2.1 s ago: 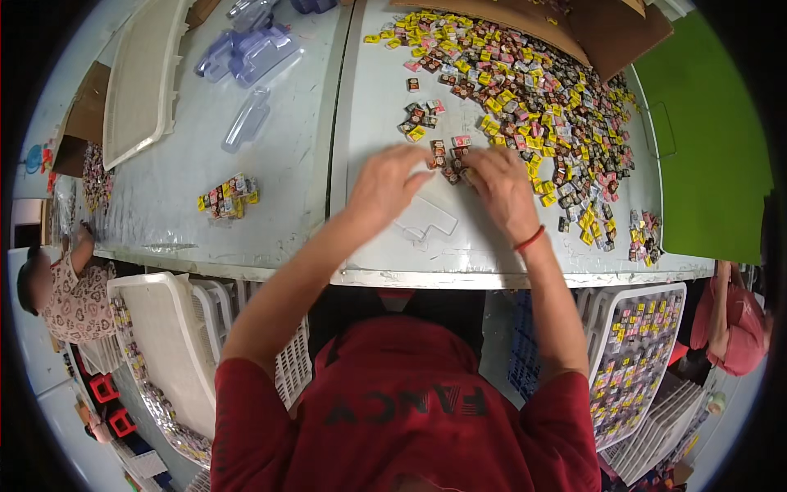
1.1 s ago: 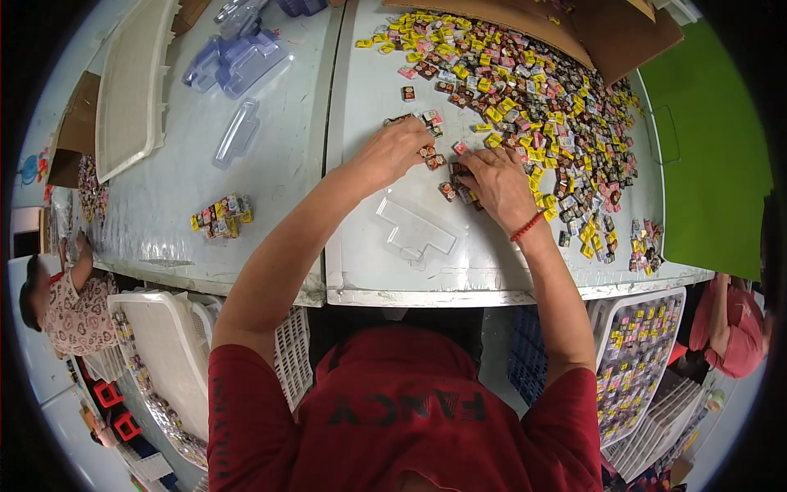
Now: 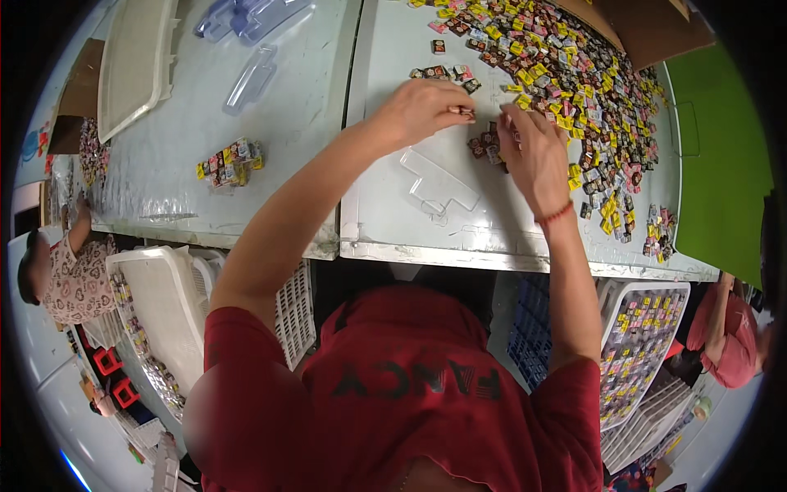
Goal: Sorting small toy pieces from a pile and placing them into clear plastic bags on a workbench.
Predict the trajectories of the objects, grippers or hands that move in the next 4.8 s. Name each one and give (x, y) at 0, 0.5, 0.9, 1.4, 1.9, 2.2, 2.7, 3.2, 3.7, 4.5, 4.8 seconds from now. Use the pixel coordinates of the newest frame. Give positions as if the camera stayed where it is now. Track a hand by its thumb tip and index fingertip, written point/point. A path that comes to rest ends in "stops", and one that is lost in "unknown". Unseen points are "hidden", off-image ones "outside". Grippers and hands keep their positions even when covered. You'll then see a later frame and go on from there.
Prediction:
brown toy piece: (465, 112) (419, 171) (417, 146) (422, 183) (413, 168) (414, 176) (408, 175) (408, 175) (408, 175) hidden hidden
pink toy piece: (505, 112) (442, 167) (440, 176) (438, 179) (428, 173) (425, 174) (425, 178) (425, 178) (425, 178) hidden hidden
brown toy piece: (443, 133) (417, 141) (417, 141) (417, 141) (417, 141) (417, 141) (418, 140) (417, 139) (469, 140) (465, 181) hidden
yellow toy piece: (412, 89) (412, 89) (412, 89) (412, 89) (412, 89) (412, 89) (405, 93) (400, 116) (394, 149) (445, 193) (443, 191)
left hand: (466, 123)/(468, 109) (413, 176)/(418, 164) (412, 157)/(415, 139) (416, 189)/(419, 179) (407, 187)/(411, 175) (401, 193)/(407, 175) (414, 102)/(408, 89) (430, 85)/(425, 75) (413, 148)/(404, 137) (445, 197)/(447, 178) (425, 189)/(430, 171)
right hand: (505, 124)/(507, 110) (445, 176)/(449, 162) (447, 184)/(448, 169) (443, 188)/(449, 174) (430, 189)/(436, 177) (418, 208)/(434, 177) (426, 140)/(431, 127) (425, 140)/(431, 126) (467, 151)/(477, 131) (472, 189)/(478, 178) (449, 195)/(451, 176)

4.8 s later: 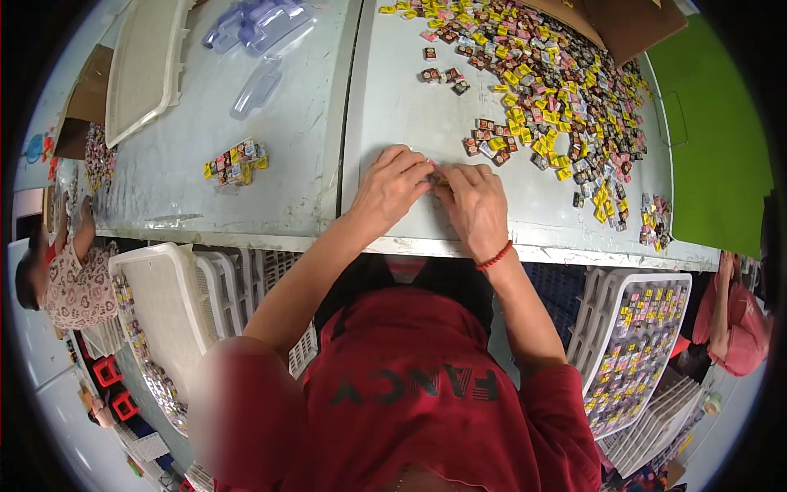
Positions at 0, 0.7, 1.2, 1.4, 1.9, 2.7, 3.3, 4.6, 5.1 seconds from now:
yellow toy piece: (440, 180) (449, 183) (449, 181) (445, 175) (445, 162) (443, 161) (442, 161) hidden hidden
black toy piece: hidden hidden hidden (444, 160) (436, 167) (467, 172) stops
left hand: (424, 185)/(429, 167) (435, 175)/(441, 163) (434, 168)/(435, 162) (426, 164)/(428, 156) (426, 171)/(433, 159) (446, 174)/(455, 160) (442, 169)/(454, 150) (451, 171)/(467, 150) (447, 160)/(453, 146)
right hand: (447, 190)/(448, 171) (452, 189)/(456, 171) (447, 185)/(453, 172) (442, 181)/(448, 169) (444, 176)/(448, 164) (468, 180)/(470, 163) (476, 172)/(480, 164) (467, 179)/(469, 168) (486, 152)/(492, 143)

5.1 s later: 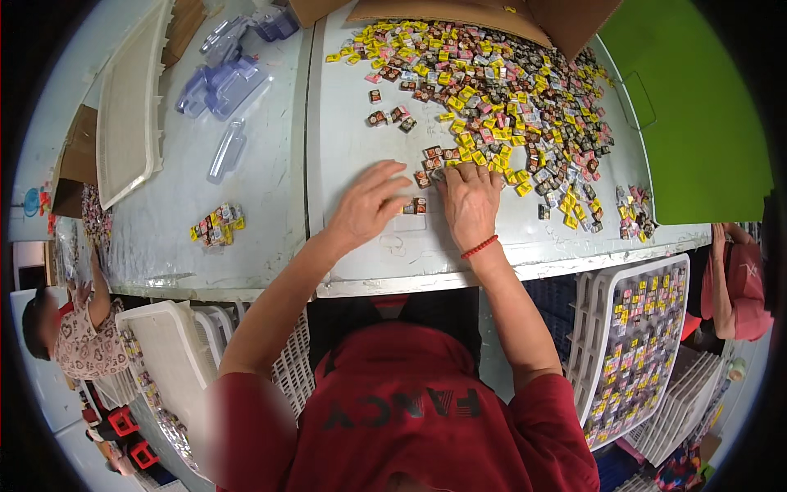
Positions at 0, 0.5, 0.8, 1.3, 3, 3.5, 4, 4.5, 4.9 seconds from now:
yellow toy piece: hidden (458, 165) (438, 149) (403, 160) hidden (446, 198) (435, 205) stops
silver toy piece: hidden (488, 191) (485, 209) (456, 215) hidden hidden hidden hidden (422, 206)
left hand: (404, 198)/(407, 184) (451, 170)/(459, 159) (437, 158)/(445, 146) (405, 166)/(408, 150) (439, 237)/(440, 192) (438, 244)/(440, 196) (430, 250)/(434, 200) (431, 213)/(427, 176) (411, 122)/(378, 81)
right hand: (443, 182)/(447, 172) (490, 197)/(497, 183) (488, 219)/(490, 199) (459, 221)/(463, 203) (449, 221)/(450, 198) (451, 227)/(445, 206) (471, 226)/(484, 200) (482, 181)/(512, 156) (460, 102)/(483, 78)

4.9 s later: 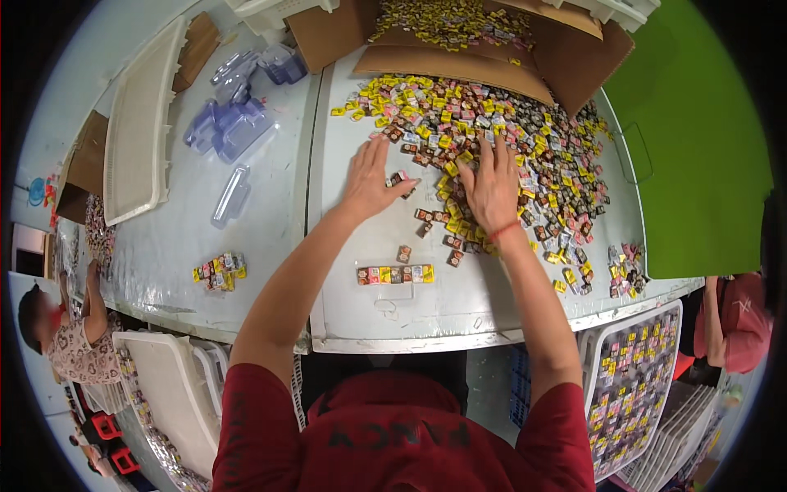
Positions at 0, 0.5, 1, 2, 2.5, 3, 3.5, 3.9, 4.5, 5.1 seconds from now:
left hand: (412, 182)/(384, 138) (391, 206)/(363, 166) (362, 236)/(360, 223) (370, 244)/(364, 226) (370, 219)/(368, 207) (355, 233)/(354, 220) (355, 234)/(353, 222) (373, 236)/(377, 220) (367, 224)/(370, 216) (373, 224)/(372, 212)
right hand: (462, 166)/(485, 141) (404, 186)/(400, 161) (412, 207)/(406, 196) (388, 232)/(389, 217) (386, 228)/(388, 213) (372, 212)/(378, 206) (402, 229)/(405, 215) (408, 238)/(405, 219) (407, 240)/(405, 223) (407, 240)/(407, 226)

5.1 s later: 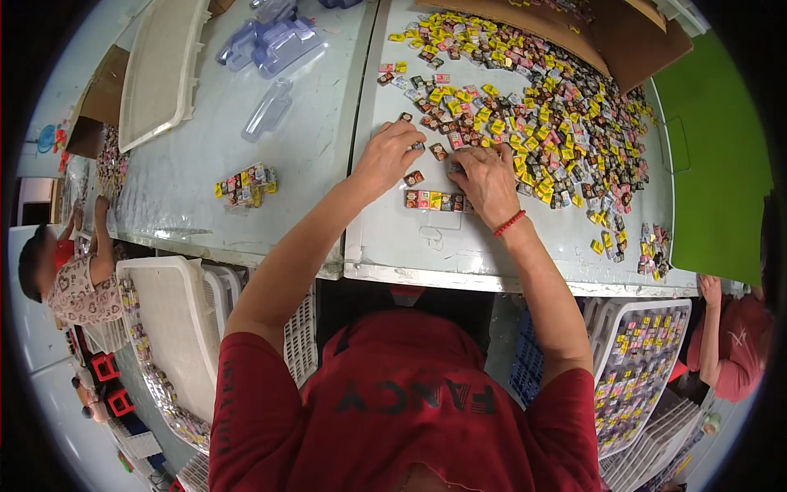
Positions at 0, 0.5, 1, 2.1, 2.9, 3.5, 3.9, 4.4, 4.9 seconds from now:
clear plastic blister tray: (440, 207) (440, 207) (440, 207) (440, 207) (440, 207) (440, 207) (438, 211) (258, 171) (254, 176)
brown toy piece: (412, 198) (412, 198) (412, 198) (412, 198) (412, 198) (412, 198) (400, 201) (223, 177) (219, 180)
pink toy piece: (423, 199) (423, 199) (423, 199) (423, 199) (423, 199) (423, 199) (413, 203) (235, 171) (229, 177)
brown toy piece: (457, 202) (457, 202) (457, 202) (457, 202) (457, 202) (457, 202) (367, 180) (263, 163) (255, 168)
yellow toy piece: (435, 200) (435, 200) (435, 200) (435, 200) (435, 200) (435, 200) (426, 204) (243, 169) (236, 174)
black toy piece: (446, 202) (446, 202) (446, 202) (446, 202) (446, 202) (446, 202) (355, 181) (255, 165) (248, 170)
yellow toy piece: hidden hidden hidden (482, 206) (482, 206) (482, 206) (472, 215) (280, 159) (270, 164)
silver toy piece: hidden hidden hidden (471, 204) (471, 204) (471, 204) (461, 211) (272, 161) (264, 165)
black toy piece: (418, 146) hidden hidden (433, 217) (435, 217) (436, 217) hidden hidden hidden
brown toy piece: (439, 151) (437, 154) hidden (443, 219) (446, 221) (446, 221) hidden hidden hidden
silver toy piece: (455, 166) (454, 168) (460, 203) (455, 215) (458, 216) (461, 216) hidden hidden hidden
left hand: (420, 153)/(420, 141) (442, 161)/(439, 142) (434, 207)/(429, 196) (426, 230)/(428, 215) (435, 237)/(436, 218) (395, 201)/(396, 189) (399, 192)/(398, 182) (226, 174)/(224, 166) (217, 176)/(217, 172)
right hand: (454, 174)/(456, 160) (456, 174)/(457, 162) (460, 212)/(464, 200) (457, 228)/(458, 217) (458, 230)/(459, 219) (504, 216)/(505, 208) (485, 214)/(482, 208) (304, 154)/(305, 153) (288, 158)/(290, 158)

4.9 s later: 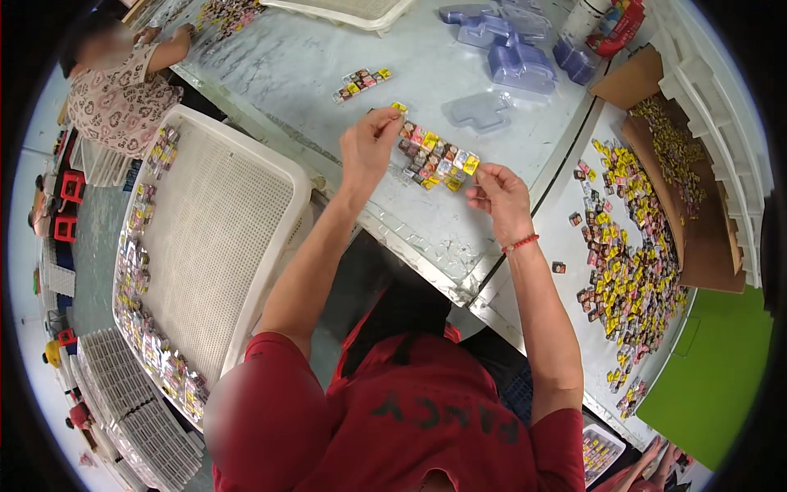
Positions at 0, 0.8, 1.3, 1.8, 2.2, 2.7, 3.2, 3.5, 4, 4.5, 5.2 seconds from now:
clear plastic blister tray: (437, 154) (438, 167) (438, 167) (438, 167) (438, 167) (438, 167) (438, 167) (438, 167) (424, 164) (433, 172) (173, 264)
filled blister pack of toy pieces: (398, 108) (390, 116) (379, 124) (364, 82) (363, 93) (383, 67) (424, 152) (419, 156) (412, 153) (429, 163) (173, 255)
filled blister pack of toy pieces: (362, 84) (362, 84) (362, 84) (363, 91) (363, 97) (383, 70) (425, 154) (419, 159) (415, 156) (431, 168) (175, 254)
stack of filled blister packs: (434, 171) (434, 171) (434, 171) (434, 171) (434, 171) (434, 171) (434, 171) (434, 171) (430, 172) (430, 197) (168, 282)
left hand: (394, 119)/(391, 112) (388, 124)/(366, 104) (379, 113)/(362, 114) (369, 65)/(365, 69) (373, 76)/(361, 73) (381, 54)/(375, 65) (410, 146)/(415, 147) (411, 161)/(397, 154) (408, 148)/(409, 166) (413, 162)/(410, 178) (161, 262)/(179, 260)
right hand: (478, 167)/(474, 166) (509, 167)/(505, 164) (493, 135)/(489, 129) (462, 113)/(459, 111) (392, 92)/(393, 97) (388, 61)/(396, 66) (417, 137)/(419, 133) (409, 146)/(420, 136) (406, 145)/(418, 141) (422, 147)/(424, 140) (277, 244)/(281, 223)

